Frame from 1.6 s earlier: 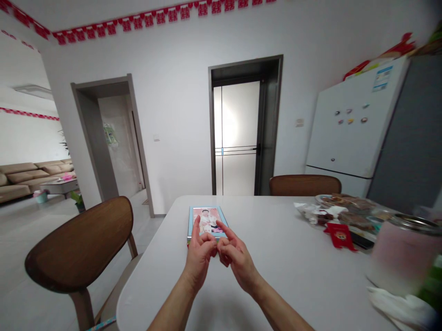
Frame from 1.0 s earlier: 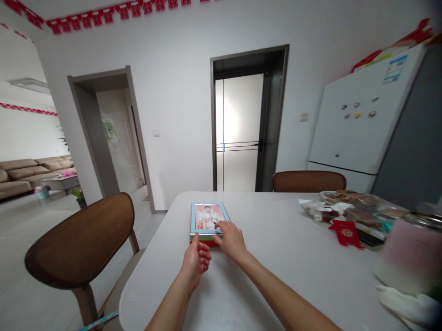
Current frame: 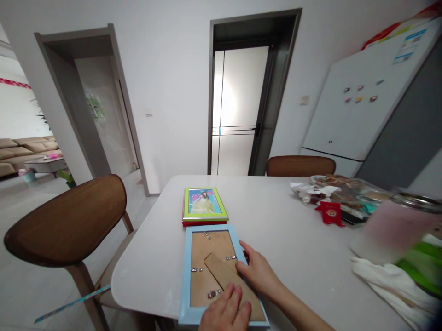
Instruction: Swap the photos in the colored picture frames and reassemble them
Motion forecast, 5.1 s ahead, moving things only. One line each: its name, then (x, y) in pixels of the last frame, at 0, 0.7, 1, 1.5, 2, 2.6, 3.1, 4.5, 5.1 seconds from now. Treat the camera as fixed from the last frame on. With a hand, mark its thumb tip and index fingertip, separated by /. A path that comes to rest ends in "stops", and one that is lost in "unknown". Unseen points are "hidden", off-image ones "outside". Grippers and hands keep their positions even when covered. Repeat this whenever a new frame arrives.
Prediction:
light blue picture frame: (218, 273) (215, 271) (215, 271) (215, 271) (215, 271) (215, 271) (219, 269) (231, 270) (231, 271)
brown backing board of blue frame: (216, 269) (214, 268) (214, 268) (214, 268) (214, 268) (216, 262) (159, 272) (155, 272) (155, 272)
pink portrait photo with paper inserts: hidden hidden hidden hidden hidden hidden (218, 267) (193, 266) (190, 260)
right hand: (239, 261)/(232, 243) (232, 252)/(227, 250) (212, 239)/(207, 237) (198, 265)/(197, 259) (208, 269)/(203, 266) (228, 280)/(219, 262) (241, 261)/(238, 243) (251, 254)/(250, 241) (206, 252)/(208, 227)

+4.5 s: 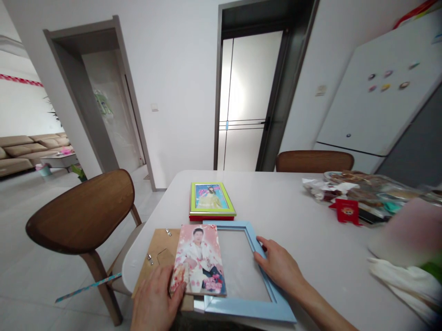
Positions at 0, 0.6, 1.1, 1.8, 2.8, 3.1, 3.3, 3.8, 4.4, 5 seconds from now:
brown backing board of blue frame: (162, 262) (162, 262) (162, 262) (162, 262) (162, 262) (162, 262) (162, 262) (162, 262) (166, 261) (234, 259)
pink portrait photo with paper inserts: (200, 259) (197, 253) (208, 243) (212, 255) (235, 257) (243, 261) (236, 259) (235, 260) (237, 261) hidden
left hand: (181, 281)/(177, 270) (207, 292)/(212, 253) (226, 272)/(209, 237) (203, 260)/(199, 247) (216, 259)/(209, 244) (215, 282)/(214, 256) (221, 293)/(223, 264) (234, 314)/(232, 278) (148, 294)/(158, 273) (230, 294)/(233, 272)
right hand: (259, 250)/(257, 237) (213, 246)/(215, 222) (216, 242)/(210, 227) (235, 250)/(234, 232) (252, 251)/(256, 241) (258, 254)/(253, 239) (251, 251)/(245, 239) (247, 256)/(242, 250) (167, 307)/(170, 274) (264, 290)/(247, 270)

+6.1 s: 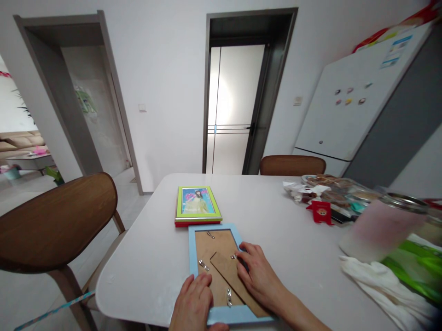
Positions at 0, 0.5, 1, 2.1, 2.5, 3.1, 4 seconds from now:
left hand: outside/(215, 306) outside/(213, 309) outside/(212, 310) outside/(209, 311) outside/(208, 308) (209, 308)/(207, 308) (221, 330)/(208, 309)
right hand: (240, 261)/(234, 259) (242, 261)/(236, 262) (214, 263)/(205, 259) (211, 232)/(211, 236) (212, 231)/(212, 236) (237, 306)/(225, 302) (225, 319)/(220, 313)

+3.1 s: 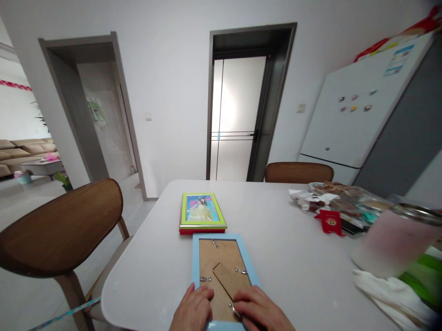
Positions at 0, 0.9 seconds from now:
left hand: (213, 320)/(212, 320) outside/(213, 321)
right hand: (243, 319)/(230, 314) outside/(225, 326)

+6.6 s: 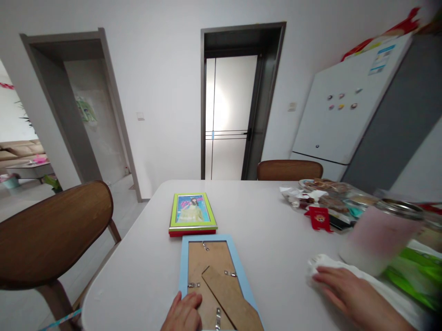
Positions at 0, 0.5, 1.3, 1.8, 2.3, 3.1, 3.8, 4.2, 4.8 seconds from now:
light blue picture frame: hidden hidden (272, 263) (276, 248) stops
pink portrait photo with paper inserts: hidden hidden (271, 262) (276, 246) stops
lime green picture frame: (192, 211) (192, 211) (192, 211) (192, 211) (190, 221) (208, 301) (200, 297) stops
brown backing board of green frame: hidden hidden hidden hidden hidden (207, 296) (200, 291) stops
photo of woman in yellow dress: (191, 211) (191, 211) (191, 211) (191, 211) (191, 220) hidden hidden hidden hidden
white cloth: (359, 283) (377, 292) stops
right hand: (322, 290)/(319, 284) (292, 289)/(284, 280) (278, 299)/(270, 274) (260, 260)/(255, 244) (199, 247)/(195, 243) (235, 283)/(233, 254) (226, 274)/(217, 270) (221, 269)/(214, 266) (180, 284)/(178, 289)

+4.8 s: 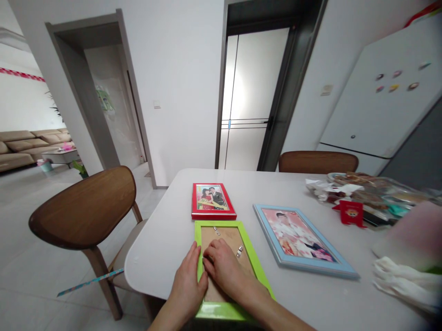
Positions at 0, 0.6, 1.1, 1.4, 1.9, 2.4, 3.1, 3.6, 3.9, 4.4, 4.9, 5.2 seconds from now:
lime green picture frame: (227, 267) (227, 267) (227, 267) (227, 267) (227, 267) (227, 267) (239, 267) (256, 263) (252, 263) (247, 269) (243, 269) (243, 269)
brown backing board of green frame: (227, 262) (227, 262) (227, 262) (227, 262) (229, 263) (200, 251) (169, 261) stops
photo of woman in yellow dress: hidden hidden hidden hidden hidden (240, 263) (237, 261) (241, 249) (215, 254) (204, 263) (205, 258) (212, 232)
left hand: (203, 272)/(201, 247) (202, 272)/(200, 246) (201, 274)/(199, 247) (200, 272)/(199, 247) (205, 272)/(200, 245) (184, 249)/(185, 245) (235, 307)/(230, 271) (259, 278)/(234, 239) (213, 256)/(202, 225) (176, 269)/(177, 250) (207, 303)/(208, 263) (201, 266)/(205, 243)
right hand: (207, 257)/(204, 262) (235, 298)/(230, 300) (220, 231)/(217, 232) (217, 233)/(213, 233) (240, 280)/(232, 262) (239, 254)/(234, 240) (260, 255)/(256, 235) (259, 236)/(255, 215) (259, 239)/(261, 218) (264, 257)/(259, 244) (217, 252)/(208, 242) (225, 232)/(215, 231)

